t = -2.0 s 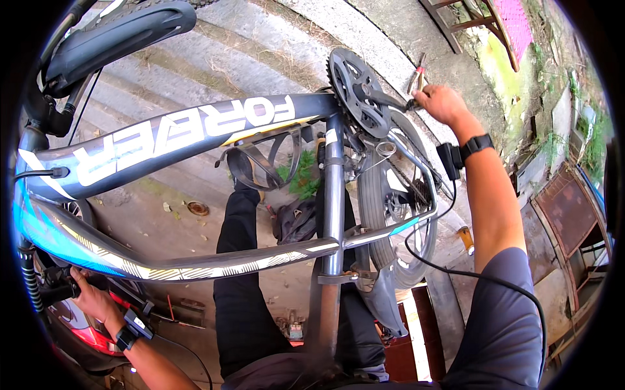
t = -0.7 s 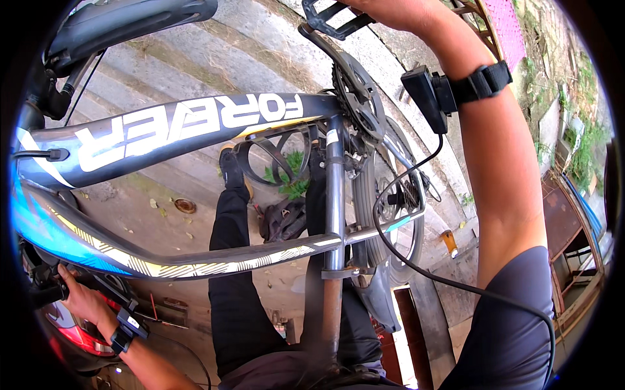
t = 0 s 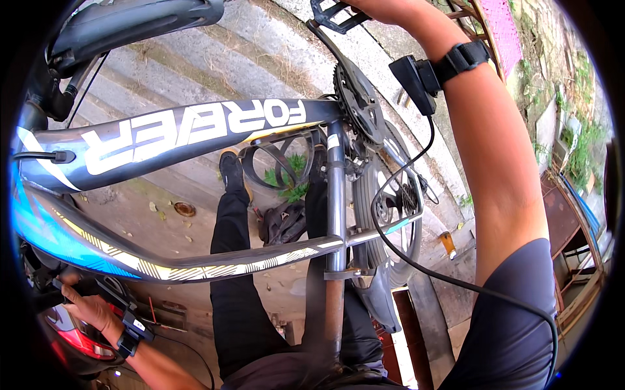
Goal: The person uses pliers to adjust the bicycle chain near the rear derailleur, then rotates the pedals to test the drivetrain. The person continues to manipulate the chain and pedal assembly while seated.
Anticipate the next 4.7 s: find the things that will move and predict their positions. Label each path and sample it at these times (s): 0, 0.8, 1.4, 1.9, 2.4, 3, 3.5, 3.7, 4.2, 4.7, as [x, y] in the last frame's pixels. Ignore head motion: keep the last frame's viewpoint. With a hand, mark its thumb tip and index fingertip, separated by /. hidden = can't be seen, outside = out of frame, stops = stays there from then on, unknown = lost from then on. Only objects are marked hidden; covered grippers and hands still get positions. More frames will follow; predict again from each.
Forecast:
black bicycle pedal on chainring crank: [340, 12] [410, 104] [405, 154] [341, 10] [408, 100] [422, 176] [397, 142] [348, 52] [350, 9] [371, 46]
left hand: [64, 286]/[68, 278] [62, 290]/[65, 280] [62, 290]/[70, 282] [61, 290]/[67, 281] [61, 283]/[67, 279] [63, 274]/[62, 274] [62, 273]/[64, 274] [62, 272]/[64, 272] [64, 278]/[63, 274] [68, 276]/[73, 282]
right hand: outside [415, 103]/[416, 96] [412, 156]/[418, 134] [360, 3]/outside [414, 102]/[418, 95] [431, 178]/[437, 172] [407, 145]/[420, 130] [359, 47]/[370, 34] [358, 4]/outside [396, 48]/[397, 40]

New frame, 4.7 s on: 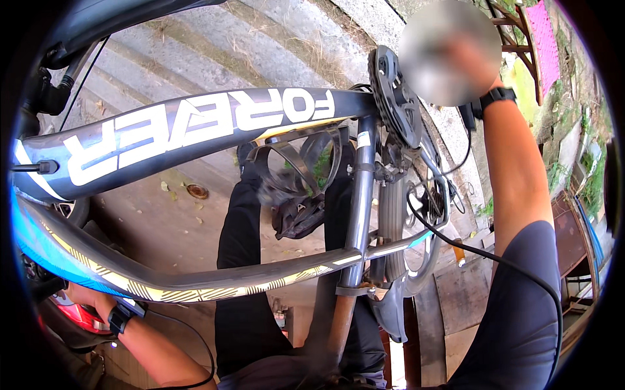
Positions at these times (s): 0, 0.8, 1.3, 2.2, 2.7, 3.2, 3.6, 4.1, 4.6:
grey and blue Forever bicycle: [281, 177] [270, 186] [271, 182] [263, 187] [232, 206] [239, 165] [141, 304] [157, 314] [166, 326]
black bicycle pedal on chainring crank: [419, 46] [456, 195] outside [454, 190] [391, 2] stops
left hand: [70, 253]/[74, 258] [66, 267]/[68, 263] [64, 272]/[66, 259] [66, 280]/[67, 260] [63, 280]/[67, 256] [58, 275]/[61, 244] [54, 267]/[62, 242] [55, 257]/[64, 230] [70, 257]/[60, 243]
right hand: [437, 48]/[439, 40] [460, 194]/[469, 179] outside [463, 184]/[469, 176] [440, 21]/[450, 2] outside/[318, 382] outside/[310, 372] [293, 379]/[311, 369] [293, 376]/[314, 365]

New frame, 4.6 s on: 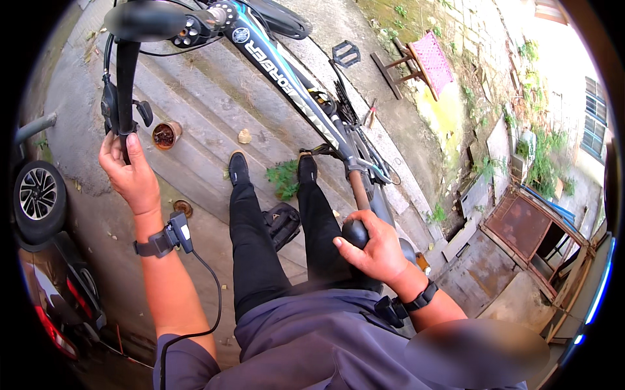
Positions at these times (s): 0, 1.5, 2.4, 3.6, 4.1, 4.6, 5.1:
grey and blue Forever bicycle: [298, 100] [286, 90] [275, 82] [267, 70] [267, 73] [270, 89] [272, 105]
left hand: [130, 136]/[114, 131] [141, 139]/[118, 138] [151, 131]/[113, 135] [165, 131]/[125, 130] [159, 134]/[121, 134] [139, 146]/[110, 147] [119, 155]/[99, 161]
right hand: [336, 243]/[348, 220] [334, 245]/[345, 225] [342, 242]/[352, 222] [352, 234]/[360, 217] [346, 238]/[355, 220] [314, 261]/[322, 235] [299, 278]/[297, 248]

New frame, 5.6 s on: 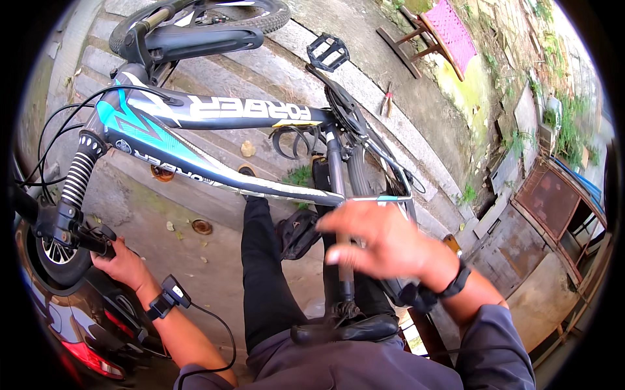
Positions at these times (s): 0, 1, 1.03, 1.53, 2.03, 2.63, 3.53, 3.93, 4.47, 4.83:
grey and blue Forever bicycle: [259, 151] [281, 164] [281, 164] [283, 165] [284, 159] [286, 167] [283, 160] [283, 158] [282, 165] [280, 168]
black bicycle pedal on chainring crank: [327, 53] [347, 47] [349, 48] [404, 131] [367, 119] [333, 50] [398, 158] [330, 59] [351, 53] [396, 116]
left hand: [109, 233]/[98, 240] [99, 245]/[94, 249] [98, 246]/[94, 249] [97, 246]/[90, 249] [97, 246]/[91, 251] [98, 255]/[94, 254] [98, 245]/[94, 249] [100, 242]/[98, 252] [97, 258]/[91, 256] [98, 258]/[94, 255]
right hand: [332, 254]/[327, 223] [357, 45]/[348, 32] [358, 46]/[350, 32] [411, 132]/[407, 114] [386, 127]/[367, 101] [342, 42]/[327, 25] [409, 165]/[399, 140] [345, 56]/[325, 34] [360, 54]/[353, 38] [405, 117]/[399, 100]

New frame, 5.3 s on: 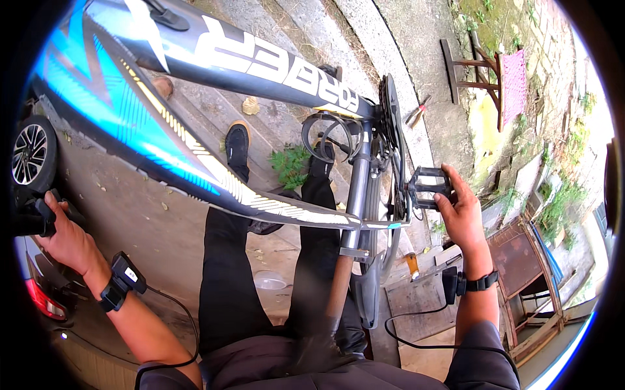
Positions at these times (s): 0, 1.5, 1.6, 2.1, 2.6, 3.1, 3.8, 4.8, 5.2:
grey and blue Forever bicycle: [288, 146] [266, 146] [266, 147] [266, 143] [281, 141] [283, 142] [284, 141] [272, 142] [266, 142]
black bicycle pedal on chainring crank: [431, 187] [424, 68] [424, 68] [424, 65] [420, 50] [416, 43] [416, 41] stops
right hand: [439, 197]/[445, 168] [435, 74]/[432, 41] [434, 72]/[432, 40] [434, 70]/[431, 39] [428, 52]/[426, 24] [425, 45]/[423, 20] [425, 43]/[423, 18] stops

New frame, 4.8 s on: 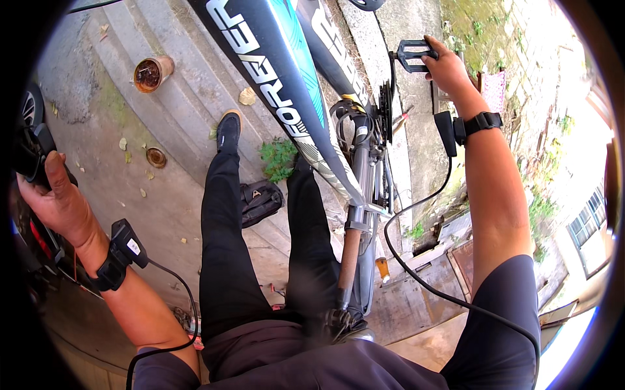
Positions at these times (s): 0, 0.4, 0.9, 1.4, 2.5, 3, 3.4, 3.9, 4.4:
grey and blue Forever bicycle: [308, 117] [302, 117] [325, 69] [346, 77] [345, 84] [298, 95] [307, 113] [320, 129] [317, 137]
black bicycle pedal on chainring crank: [415, 56] [413, 54] [418, 63] [424, 74] [427, 80] [417, 67] [409, 49] [403, 49] [405, 81]
left hand: [52, 153]/[40, 145] [51, 144]/[35, 146] [95, 130]/[32, 139] [112, 121]/[40, 133] [106, 127]/[41, 133] [71, 143]/[36, 154] [52, 159]/[36, 165] [42, 167]/[38, 179] [33, 179]/[25, 177]
right hand: [423, 58]/[425, 37] [421, 58]/[423, 37] [427, 68]/[428, 46] [435, 79]/[434, 55] [437, 85]/[437, 62] [425, 71]/[427, 48] [417, 53]/[418, 35] [409, 53]/[412, 36] [410, 86]/[414, 73]

